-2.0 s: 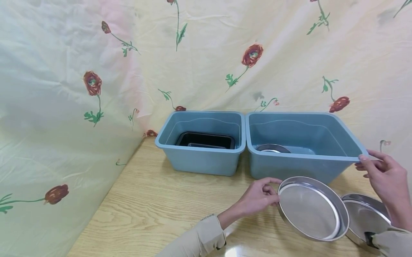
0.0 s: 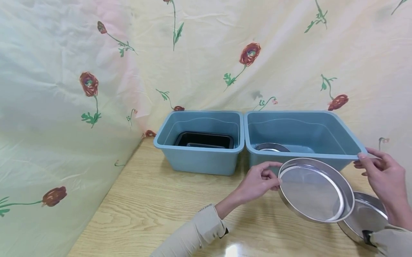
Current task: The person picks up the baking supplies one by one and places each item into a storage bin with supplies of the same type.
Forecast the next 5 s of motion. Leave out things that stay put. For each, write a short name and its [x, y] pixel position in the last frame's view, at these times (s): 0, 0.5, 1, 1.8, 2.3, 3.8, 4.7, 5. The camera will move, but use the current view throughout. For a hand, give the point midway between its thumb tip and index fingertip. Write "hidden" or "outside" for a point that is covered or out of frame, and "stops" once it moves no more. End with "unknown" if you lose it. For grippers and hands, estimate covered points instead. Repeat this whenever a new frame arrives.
round metal sieve: [315, 191] [316, 187] [316, 181] [319, 179] [315, 172] [309, 155] [304, 147] [302, 145]
left hand: [289, 174] [289, 171] [289, 166] [291, 164] [288, 158] [285, 145] [282, 139] [280, 137]

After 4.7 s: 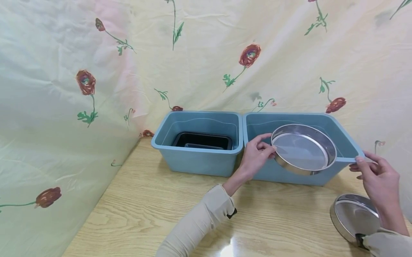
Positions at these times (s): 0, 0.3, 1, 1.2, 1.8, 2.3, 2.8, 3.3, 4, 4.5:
round metal sieve: [303, 149] [301, 147] [297, 143] [296, 142] [295, 139] [294, 137] [292, 135] [291, 134] [288, 144] [278, 148]
left hand: [282, 141] [279, 139] [277, 135] [277, 134] [277, 132] [277, 131] [276, 129] [276, 128] [274, 130] [280, 132]

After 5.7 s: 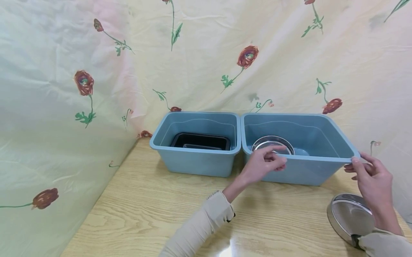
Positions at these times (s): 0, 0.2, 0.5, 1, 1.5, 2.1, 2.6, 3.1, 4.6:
left hand: [293, 155] [295, 158] [299, 164] [301, 176] [303, 183] [304, 189] [312, 196] [321, 201] [340, 211]

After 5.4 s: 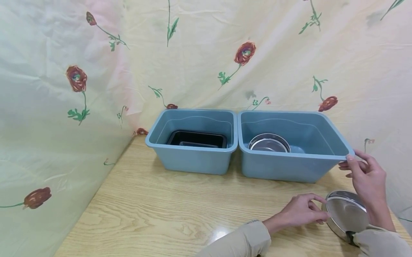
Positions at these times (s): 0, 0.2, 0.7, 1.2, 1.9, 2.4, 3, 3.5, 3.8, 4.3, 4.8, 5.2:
left hand: [336, 210] [336, 209] [335, 207] [336, 209] [337, 209] [337, 209] [338, 210] [338, 210] [338, 209] [335, 208] [333, 206] [328, 202]

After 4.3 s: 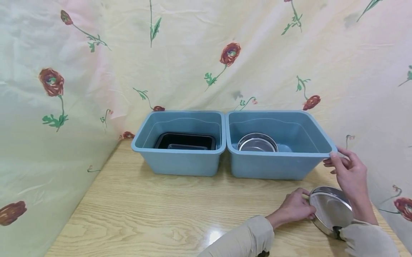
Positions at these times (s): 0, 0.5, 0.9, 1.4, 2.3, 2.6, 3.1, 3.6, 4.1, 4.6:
round metal sieve: [332, 211] [331, 209] [328, 208] [325, 205] [320, 204] [317, 202] [312, 200] stops
left hand: [322, 204] [319, 202] [315, 199] [309, 194] [304, 193] [299, 191] [294, 189] [293, 189] stops

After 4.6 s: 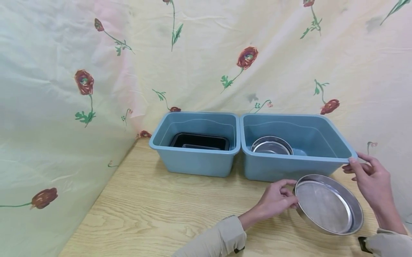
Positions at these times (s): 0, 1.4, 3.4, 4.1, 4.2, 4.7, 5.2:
round metal sieve: [328, 204] [332, 200] [333, 176] [317, 161] [315, 158] [306, 151] [298, 145]
left hand: [306, 192] [305, 186] [304, 168] [293, 156] [291, 154] [285, 148] [279, 143]

